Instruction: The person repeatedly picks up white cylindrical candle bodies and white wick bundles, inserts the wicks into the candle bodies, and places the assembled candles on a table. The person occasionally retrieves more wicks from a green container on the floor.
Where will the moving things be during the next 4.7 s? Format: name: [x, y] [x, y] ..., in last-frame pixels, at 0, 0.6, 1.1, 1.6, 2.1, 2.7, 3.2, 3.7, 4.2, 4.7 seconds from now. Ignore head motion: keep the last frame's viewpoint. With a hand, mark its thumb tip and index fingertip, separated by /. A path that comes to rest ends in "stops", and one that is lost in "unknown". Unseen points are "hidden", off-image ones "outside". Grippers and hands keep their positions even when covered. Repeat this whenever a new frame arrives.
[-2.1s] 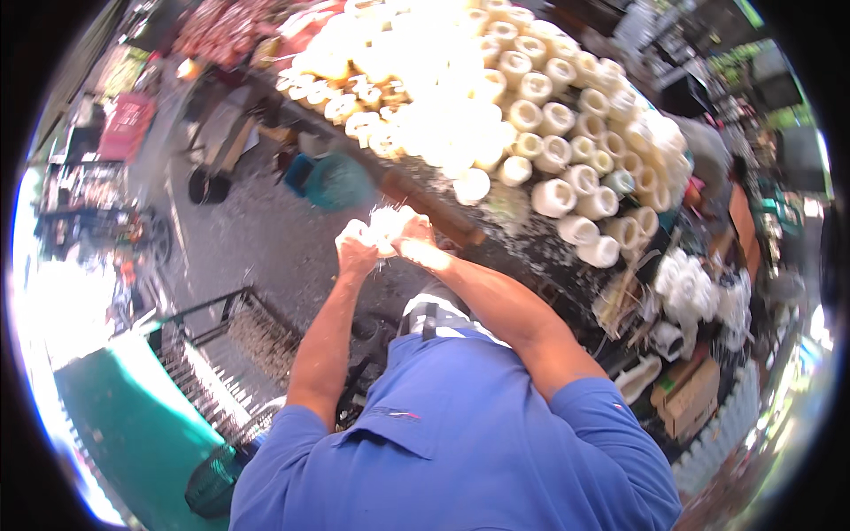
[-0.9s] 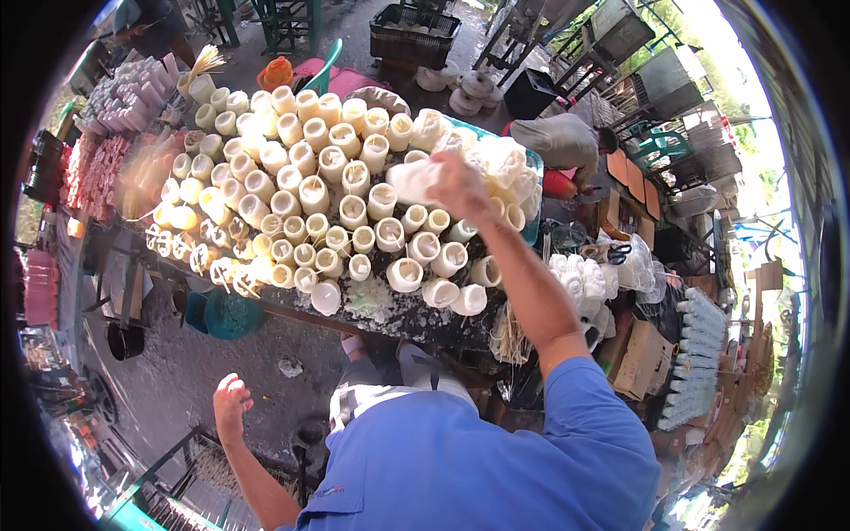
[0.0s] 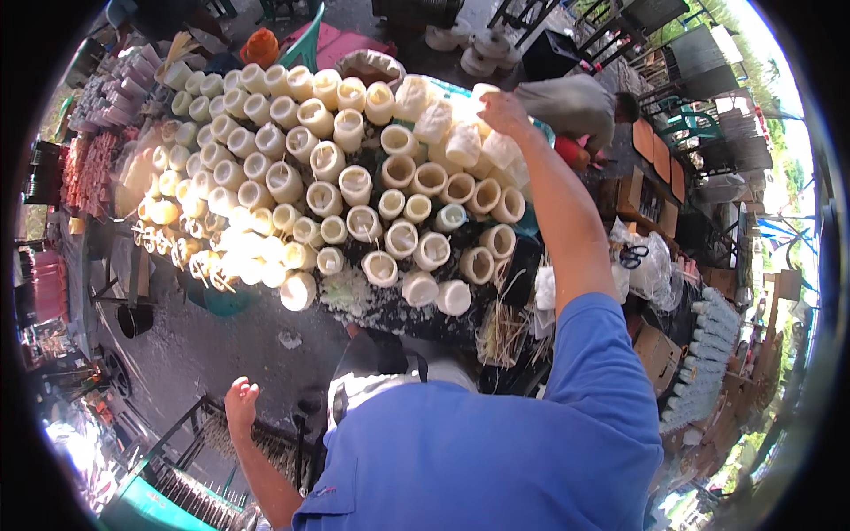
white silicone candle mold: [453, 297] [457, 293] [437, 323] [427, 317] [426, 314] [424, 310] [420, 313] [417, 315] [420, 316] [416, 325]
white carved candle: hidden hidden hidden hidden hidden hidden hidden [419, 311] [421, 312] [416, 340]
left hand: [254, 388]/[244, 380] [342, 344]/[337, 322] [431, 322]/[428, 305] [423, 320]/[420, 304] [414, 308]/[416, 298] [420, 312]/[412, 298] [405, 300]/[405, 304] [402, 306]/[398, 305] [405, 306]/[401, 309] [397, 329]/[399, 318]
right hand: [478, 116]/[481, 103] [441, 304]/[470, 279] [431, 328]/[449, 310] [442, 314]/[441, 316] [438, 310]/[434, 307] [439, 303]/[440, 299] [437, 308]/[437, 308] [438, 309]/[437, 315] [441, 304]/[440, 307] [436, 321]/[424, 323]

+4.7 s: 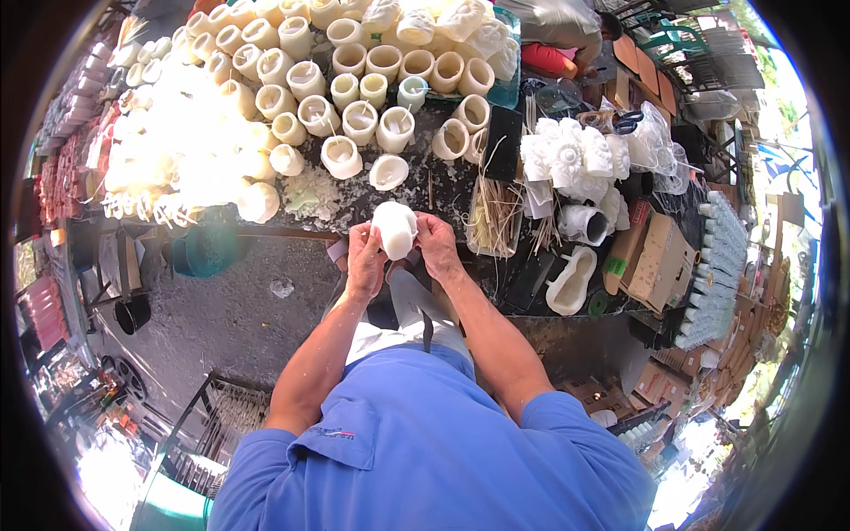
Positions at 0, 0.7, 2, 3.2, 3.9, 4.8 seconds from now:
white silicone candle mold: [394, 223] [373, 242] [371, 235] [285, 240] [352, 239] [336, 247]
white carved candle: [396, 239] [376, 274] [372, 276] [466, 243] [619, 206] [620, 210]
left hand: [370, 226]/[374, 218] [340, 236]/[360, 236] [331, 213]/[357, 218] [262, 226]/[277, 219] [331, 235]/[344, 222] [333, 254]/[327, 243]
right hand: [415, 214]/[403, 220] [402, 257]/[392, 230] [406, 219]/[386, 222] [455, 266]/[465, 222] [621, 204]/[641, 203] [345, 247]/[354, 240]

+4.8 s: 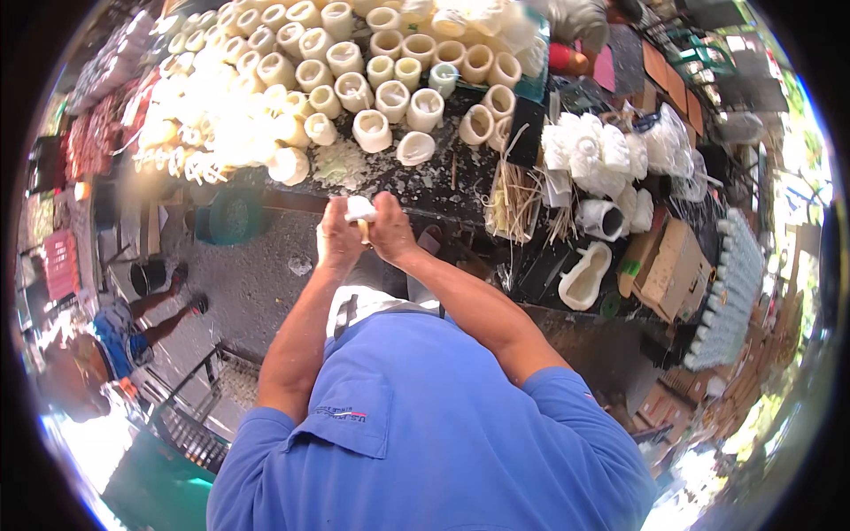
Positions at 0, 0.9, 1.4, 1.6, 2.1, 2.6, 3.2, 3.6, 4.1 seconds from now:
white silicone candle mold: [359, 211] [229, 282] [212, 212] [272, 142] outside stops
white silicone candle mold: [416, 149] [416, 149] [416, 149] [416, 149] [416, 149] [416, 149] [419, 182] stops
left hand: [355, 218]/[350, 207] [231, 299]/[230, 302] [237, 243]/[217, 236] [269, 213]/[251, 198] [326, 220]/[317, 212] [355, 207]/[349, 200] [411, 182]/[409, 169] [405, 168]/[408, 159] [412, 176]/[411, 167]
right hand: [368, 213]/[377, 207] [239, 295]/[243, 284] [209, 229]/[226, 205] [262, 139]/[276, 128] [431, 4]/outside [447, 20]/[460, 18] [410, 192]/[436, 175] [408, 194]/[427, 177] [422, 180]/[433, 182]

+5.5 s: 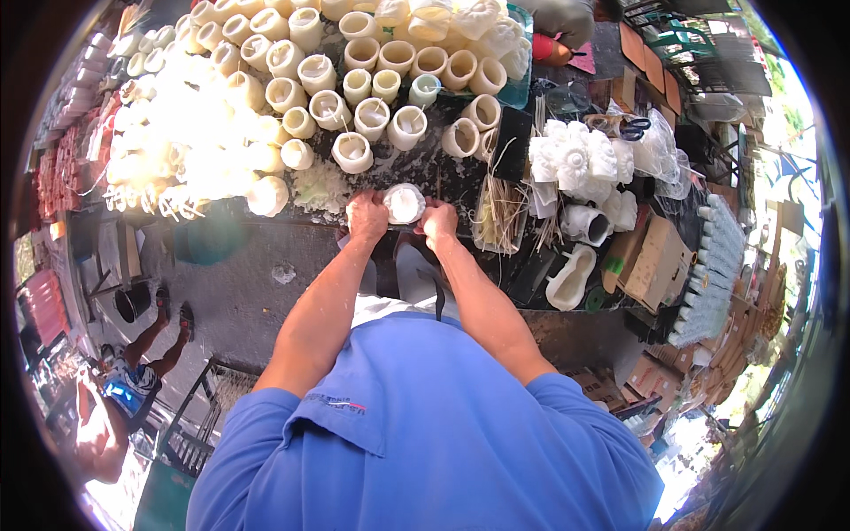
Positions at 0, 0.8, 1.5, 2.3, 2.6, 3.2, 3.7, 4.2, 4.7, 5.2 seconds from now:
white silicone candle mold: [404, 204] [406, 203] [404, 200] [368, 204] [312, 192] [343, 213] [377, 222] [280, 270] [219, 302] [214, 313]
white carved candle: [404, 202] [403, 235] [393, 222] [406, 224] [416, 239] [633, 205] [624, 211] stops
left hand: [381, 194]/[378, 197] [383, 200]/[396, 186] [370, 167]/[393, 179] [353, 176]/[353, 185] [298, 176]/[299, 184] [344, 196]/[331, 196] [356, 198]/[365, 198] [253, 268]/[258, 257] [217, 322]/[209, 321] [208, 317]/[206, 319]
right hand: [424, 197]/[420, 204] [428, 221]/[419, 197] [440, 182]/[413, 180] [400, 246]/[393, 227] [432, 262]/[406, 238] [622, 202]/[649, 206] [588, 195]/[602, 188] [280, 276]/[274, 267] [222, 314]/[215, 296] [223, 320]/[215, 301]

